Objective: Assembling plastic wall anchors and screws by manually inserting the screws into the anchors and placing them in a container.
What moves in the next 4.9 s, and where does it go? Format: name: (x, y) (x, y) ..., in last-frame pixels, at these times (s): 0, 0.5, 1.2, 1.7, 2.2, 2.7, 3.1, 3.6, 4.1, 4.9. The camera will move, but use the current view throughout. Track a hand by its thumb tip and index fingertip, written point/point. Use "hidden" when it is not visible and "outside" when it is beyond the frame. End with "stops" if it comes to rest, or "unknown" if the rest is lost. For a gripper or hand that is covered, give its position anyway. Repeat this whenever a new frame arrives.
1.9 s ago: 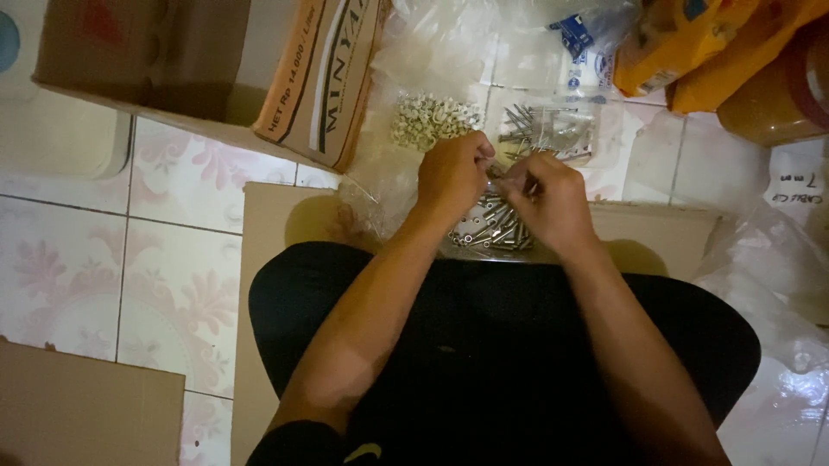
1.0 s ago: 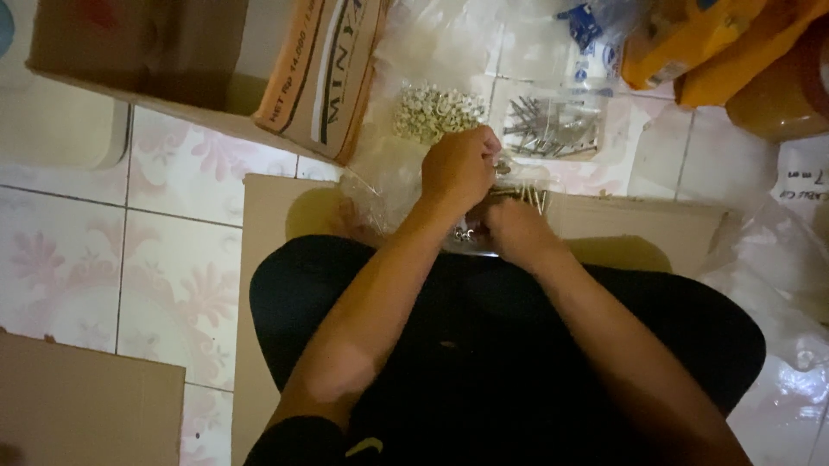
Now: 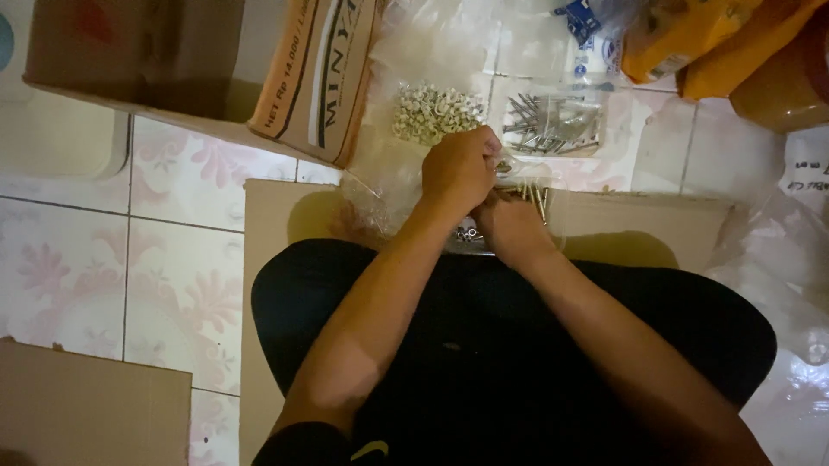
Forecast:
small bunch of metal screws: (500, 166) (501, 167) (506, 171) (507, 164) (509, 164) (507, 164) (508, 166) (508, 162) (504, 158) (515, 156)
left hand: (488, 165)/(495, 157) (487, 165)/(495, 155) (500, 186)/(515, 166) (497, 178)/(507, 167) (498, 181)/(507, 167) (494, 180)/(506, 171) (495, 180)/(504, 175) (497, 178)/(505, 169) (492, 175)/(502, 164) (513, 172)/(518, 155)
right hand: (481, 215)/(483, 216) (485, 216)/(492, 225) (521, 181)/(528, 182) (527, 197)/(531, 196) (528, 217)/(527, 209) (531, 213)/(529, 208) (528, 214)/(527, 204) (521, 218)/(524, 224) (521, 218)/(514, 208) (549, 151)/(560, 142)

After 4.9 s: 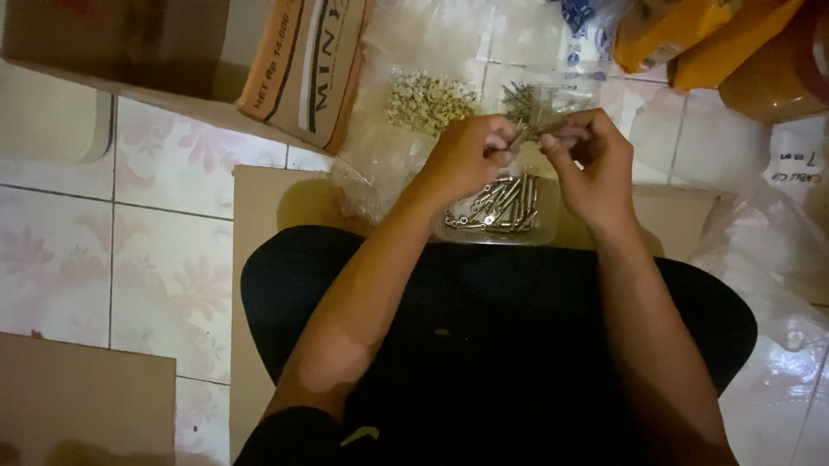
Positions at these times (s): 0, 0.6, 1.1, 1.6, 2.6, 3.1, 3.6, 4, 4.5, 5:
small bunch of metal screws: (512, 142) (511, 150) (514, 148) (512, 146) (510, 148) (512, 147) (512, 149) (509, 147) (504, 155) (494, 167)
silver metal screw: (544, 132) (546, 155) (534, 155) (524, 150) hidden hidden hidden hidden hidden hidden
left hand: (509, 159)/(515, 142) (516, 168)/(522, 140) (517, 160)/(527, 138) (515, 162)/(523, 145) (516, 162)/(519, 150) (513, 159)/(519, 146) (513, 161)/(516, 149) (503, 163)/(512, 149) (505, 167)/(513, 157) (502, 183)/(508, 169)
right hand: (546, 138)/(557, 128) (518, 155)/(533, 144) (512, 159)/(529, 156) (515, 166)/(523, 163) (479, 201)/(490, 194) (484, 199)/(492, 192) (486, 196)/(495, 197) (484, 197)/(492, 195) (478, 209)/(482, 203) (503, 217)/(503, 199)

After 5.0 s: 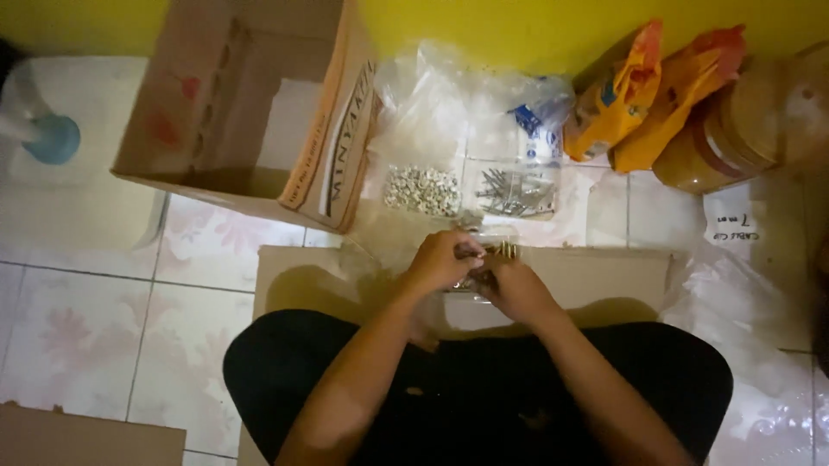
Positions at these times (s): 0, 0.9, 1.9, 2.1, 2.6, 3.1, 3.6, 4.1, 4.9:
left hand: (476, 264)/(481, 254) (472, 250)/(477, 236) (473, 248)/(481, 233) (473, 249)/(479, 234) (474, 247)/(481, 235) (481, 253)/(486, 238) (485, 259)/(484, 245) (477, 247)/(477, 232) (474, 249)/(475, 236)
right hand: (479, 292)/(479, 277) (486, 291)/(477, 278) (475, 290)/(472, 283) (463, 293)/(468, 289) (465, 285)/(467, 283) (500, 243)/(502, 241) (486, 256)/(492, 247) (483, 254)/(493, 253) (456, 286)/(461, 290)

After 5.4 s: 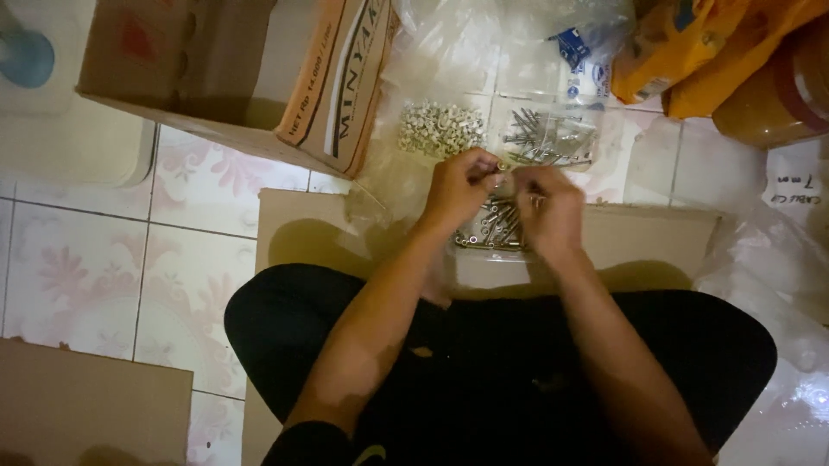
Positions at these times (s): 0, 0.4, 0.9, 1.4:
right hand: (519, 190)/(512, 179) (513, 185)/(528, 155) (507, 190)/(511, 173) (511, 187)/(517, 170)

